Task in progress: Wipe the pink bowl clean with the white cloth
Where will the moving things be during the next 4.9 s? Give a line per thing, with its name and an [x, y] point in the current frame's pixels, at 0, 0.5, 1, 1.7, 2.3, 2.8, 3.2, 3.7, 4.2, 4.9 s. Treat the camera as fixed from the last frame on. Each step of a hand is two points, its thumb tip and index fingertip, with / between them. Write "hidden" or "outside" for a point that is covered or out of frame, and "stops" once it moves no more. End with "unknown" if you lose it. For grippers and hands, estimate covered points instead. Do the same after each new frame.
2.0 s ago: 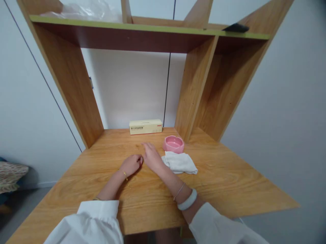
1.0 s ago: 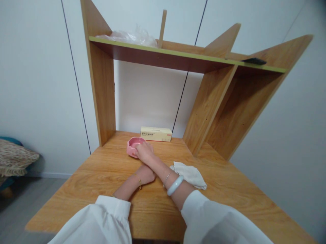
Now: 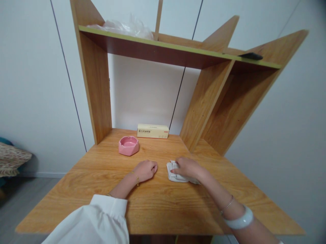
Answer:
white cloth: [180, 173] [164, 166] [147, 165] [124, 164] [124, 164] [124, 164] [124, 164] [124, 164] [124, 164] [150, 160]
left hand: [152, 170]/[154, 176] [159, 181]/[161, 187] [161, 184]/[165, 184] [156, 176]/[156, 182] [156, 175]/[157, 180] [156, 176]/[157, 180] [156, 176]/[157, 180] [156, 176]/[157, 180] [156, 176]/[158, 180] [130, 145]/[133, 146]
right hand: [172, 169]/[175, 165] [161, 164]/[160, 163] unknown

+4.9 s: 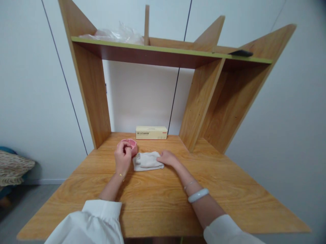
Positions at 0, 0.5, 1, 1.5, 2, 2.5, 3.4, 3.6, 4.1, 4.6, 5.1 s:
pink bowl: [129, 147] [128, 148] [138, 151] [149, 154] [151, 153] [152, 154] [150, 150] [150, 151] [152, 153] [150, 150] [153, 150]
white cloth: [148, 161] [159, 158] [155, 152] [158, 154] [159, 157] [160, 158] [157, 158] [157, 158] [159, 160] stops
left hand: [128, 148]/[130, 148] [124, 148]/[114, 144] unknown
right hand: [158, 161]/[161, 163] [157, 156]/[160, 156] [160, 146]/[159, 146] [156, 149]/[158, 147] [159, 153]/[162, 144] [159, 152]/[164, 142] [157, 151]/[164, 140] [157, 151]/[164, 140] [158, 154]/[162, 142] [160, 150]/[167, 139] [161, 151]/[166, 140]

